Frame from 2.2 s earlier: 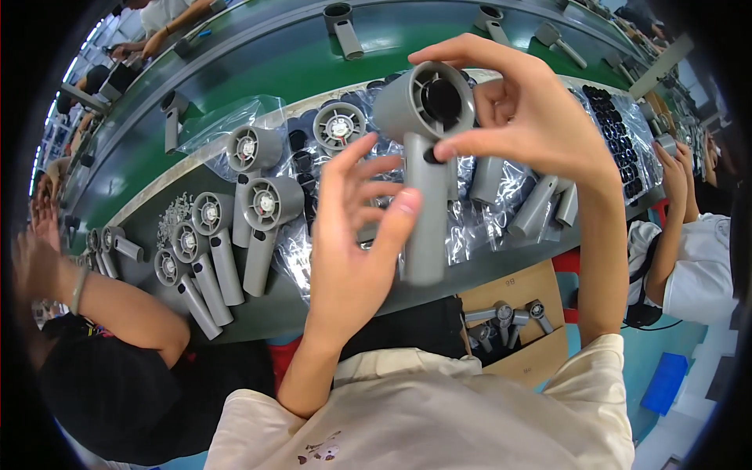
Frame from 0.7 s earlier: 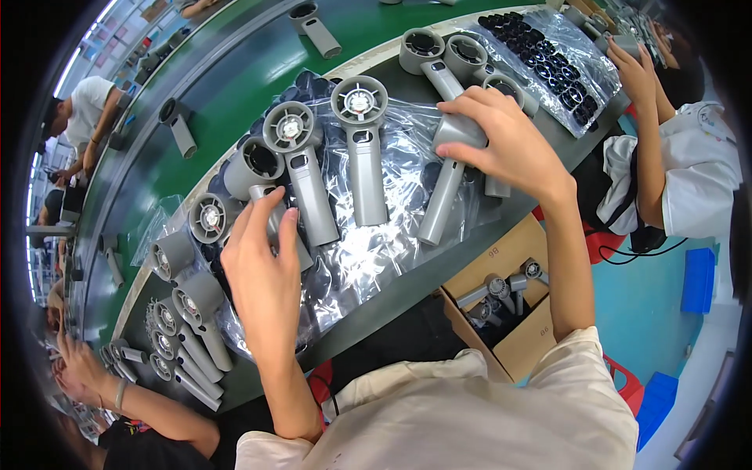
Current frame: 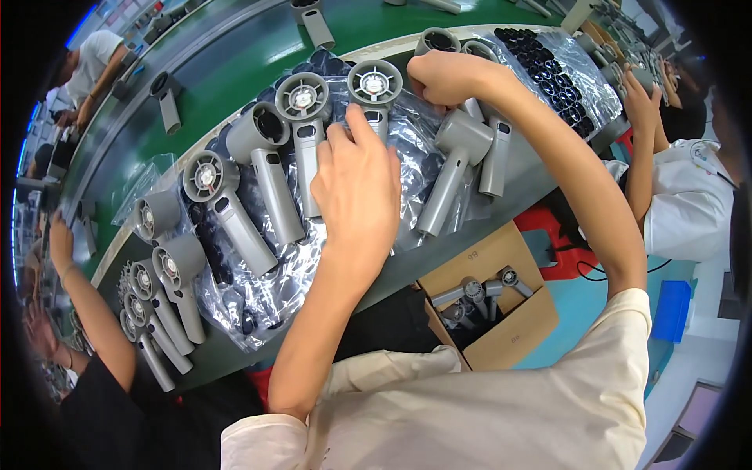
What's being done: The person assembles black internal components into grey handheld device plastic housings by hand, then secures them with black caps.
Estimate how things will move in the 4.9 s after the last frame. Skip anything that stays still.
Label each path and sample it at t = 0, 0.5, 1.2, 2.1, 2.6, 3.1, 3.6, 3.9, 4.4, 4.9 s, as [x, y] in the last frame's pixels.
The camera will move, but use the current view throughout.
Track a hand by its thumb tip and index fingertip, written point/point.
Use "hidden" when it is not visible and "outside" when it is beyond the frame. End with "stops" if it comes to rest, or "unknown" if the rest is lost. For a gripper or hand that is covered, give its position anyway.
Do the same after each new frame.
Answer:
grey handheld fan housing: [454, 164] [453, 175] [562, 125] [539, 94] [527, 83] stops
grey handheld fan housing: [375, 117] [363, 132] [354, 175] [360, 197] [348, 202] [349, 205] [342, 218] [325, 224] [319, 237] [251, 262]
left hand: [386, 152]/[353, 118] [378, 175]/[313, 115] [376, 221]/[329, 173] [372, 241]/[331, 188] [364, 246]/[325, 196] [364, 250]/[324, 198] [364, 263]/[328, 215] [357, 272]/[316, 222] [343, 283]/[299, 232] [268, 295]/[239, 257]
right hand: [436, 89]/[429, 92] [454, 140]/[454, 101] [563, 100]/[562, 61] [510, 67]/[496, 49] [421, 94]/[407, 94] [444, 119]/[437, 108] [454, 129]/[456, 129] [459, 83]/[464, 79] [368, 186]/[344, 174] [416, 60]/[417, 54]

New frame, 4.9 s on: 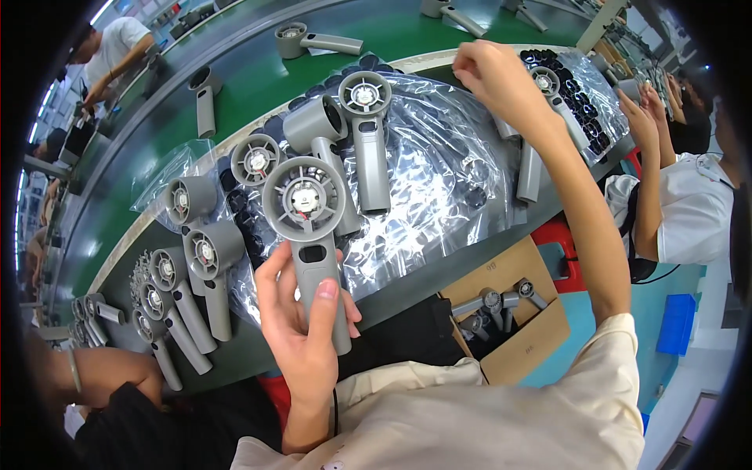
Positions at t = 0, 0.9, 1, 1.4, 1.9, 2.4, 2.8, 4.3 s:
grey handheld fan housing: [311, 244] [296, 262] [304, 269] [320, 308] [272, 319] [264, 317] [266, 321] [300, 277]
left hand: [326, 281]/[291, 242] [299, 293]/[276, 261] [307, 299]/[282, 268] [322, 337]/[297, 300] [274, 344]/[259, 312] [266, 345]/[250, 311] [267, 347]/[253, 312] [288, 310]/[272, 257]
right hand: [461, 73]/[462, 67] [339, 52]/[342, 45] [288, 73]/[290, 66] [237, 179]/[229, 160] [215, 187]/[213, 179] [215, 179]/[216, 173] [236, 170]/[233, 158] [378, 262]/[346, 154]

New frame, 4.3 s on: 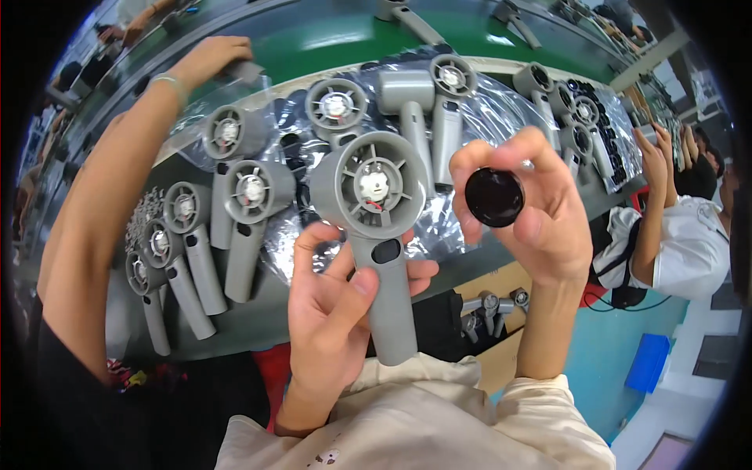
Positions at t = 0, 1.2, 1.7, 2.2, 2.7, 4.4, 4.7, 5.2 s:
grey handheld fan housing: [378, 235] [439, 233] [433, 232] [447, 223] [464, 231] [446, 208] [436, 222] [460, 228]
round black cap: [493, 196] [498, 208] [474, 203] [469, 193] [464, 258] [444, 216] [437, 231] [458, 260]
left hand: [367, 269]/[338, 210] [478, 287]/[345, 178] [476, 286]/[339, 181] [449, 272]/[346, 161] [455, 280]/[387, 177] [436, 240]/[404, 174] [418, 213]/[392, 157] [441, 266]/[407, 187]
right hand: [526, 219]/[478, 121] [494, 252]/[511, 177] [477, 237]/[485, 172] [470, 227]/[468, 142] [461, 309]/[478, 180] [448, 235]/[451, 162] [436, 253]/[459, 162] [456, 276]/[475, 166]

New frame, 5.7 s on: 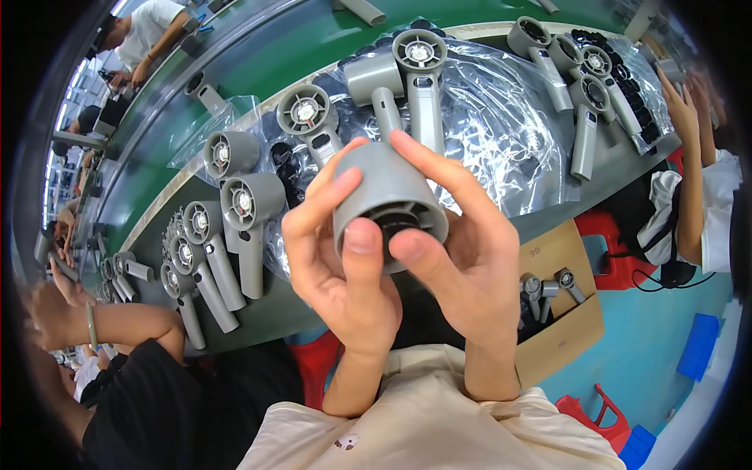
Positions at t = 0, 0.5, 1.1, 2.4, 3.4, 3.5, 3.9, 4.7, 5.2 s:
grey handheld fan housing: [390, 211] [439, 226] [404, 169] [420, 259] [572, 353] [593, 338] [650, 284] [641, 265] hidden
round black cap: [394, 228] [479, 252] [435, 234] [417, 310] [570, 354] [603, 321] hidden hidden hidden
left hand: [346, 229]/[336, 166] [338, 415]/[373, 334] [387, 206]/[394, 143] [373, 352]/[359, 186] [571, 362]/[599, 311] [572, 311]/[590, 280] [604, 246]/[605, 250] [596, 224]/[593, 233] [598, 223]/[591, 234]
right hand: [389, 253]/[407, 144] [456, 274]/[514, 138] [446, 226]/[438, 165] [425, 341]/[448, 176] [538, 366]/[552, 319] [572, 349]/[578, 324] [635, 305]/[641, 297] [646, 290]/[661, 276] [688, 313]/[697, 304]

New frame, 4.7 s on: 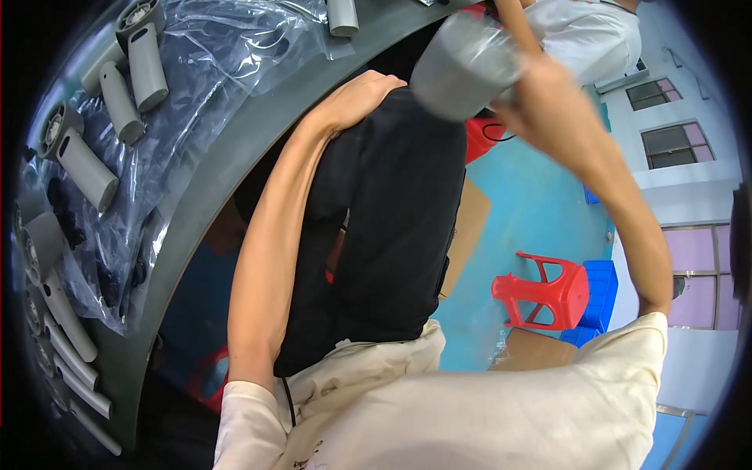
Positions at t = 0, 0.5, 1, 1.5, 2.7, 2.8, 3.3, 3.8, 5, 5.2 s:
grey handheld fan housing: [472, 73] [630, 56] [441, 168] [354, 153] [342, 195] [334, 195] [270, 196] [240, 195] [117, 28] [117, 28]
round black cap: hidden hidden [543, 111] [419, 173] [425, 124] [417, 123] [257, 134] [108, 170] hidden hidden
left hand: [400, 80]/[406, 96] [403, 79]/[404, 98] [433, 124]/[428, 79] [443, 191]/[377, 46] [314, 113]/[319, 65] [310, 113]/[317, 69] [227, 136]/[226, 47] [79, 195]/[63, 143] [71, 246]/[107, 229] [67, 164]/[94, 142]
right hand: [497, 95]/[506, 70] [571, 91]/[575, 79] [516, 190]/[497, 198] [364, 225]/[342, 165] [470, 78]/[362, 79] [460, 75]/[360, 85] [332, 140]/[336, 49] [197, 255]/[216, 69] [120, 12]/outside [136, 41]/[140, 12]

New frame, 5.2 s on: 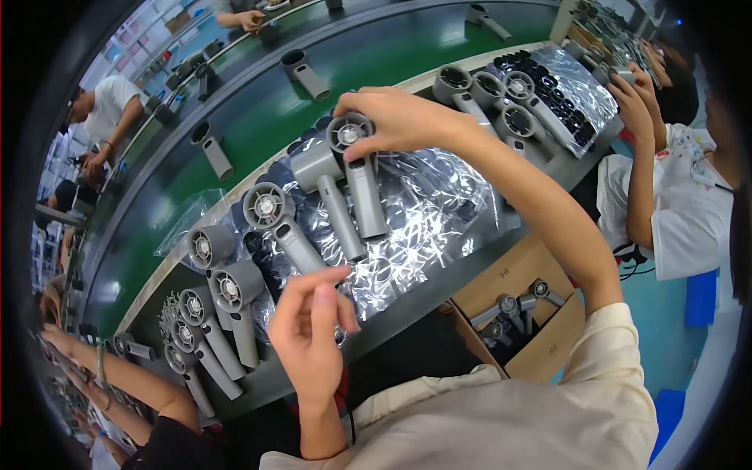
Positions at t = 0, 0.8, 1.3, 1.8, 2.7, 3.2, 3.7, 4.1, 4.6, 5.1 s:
grey handheld fan housing: [358, 168] [395, 299] [332, 369] [325, 380] [307, 389] [302, 376] [305, 353] [320, 337] [351, 347] [359, 345]
round black cap: hidden hidden hidden hidden hidden hidden [319, 246] [364, 349] [403, 328] [394, 325]
left hand: [320, 284]/[339, 271] [408, 328]/[354, 277] [336, 388]/[296, 348] [335, 399]/[289, 356] [311, 406]/[277, 366] [296, 394]/[275, 356] [285, 379]/[290, 325] [299, 361]/[310, 311] [334, 380]/[335, 312] [362, 383]/[312, 308]
right hand: [349, 159]/[342, 116] [282, 188]/[282, 174] [268, 237]/[264, 230] [267, 231]/[266, 220] [258, 225]/[249, 215] [244, 221]/[236, 209] [317, 249]/[313, 233] [379, 366]/[369, 339] [423, 351]/[400, 281] [413, 350]/[390, 294]

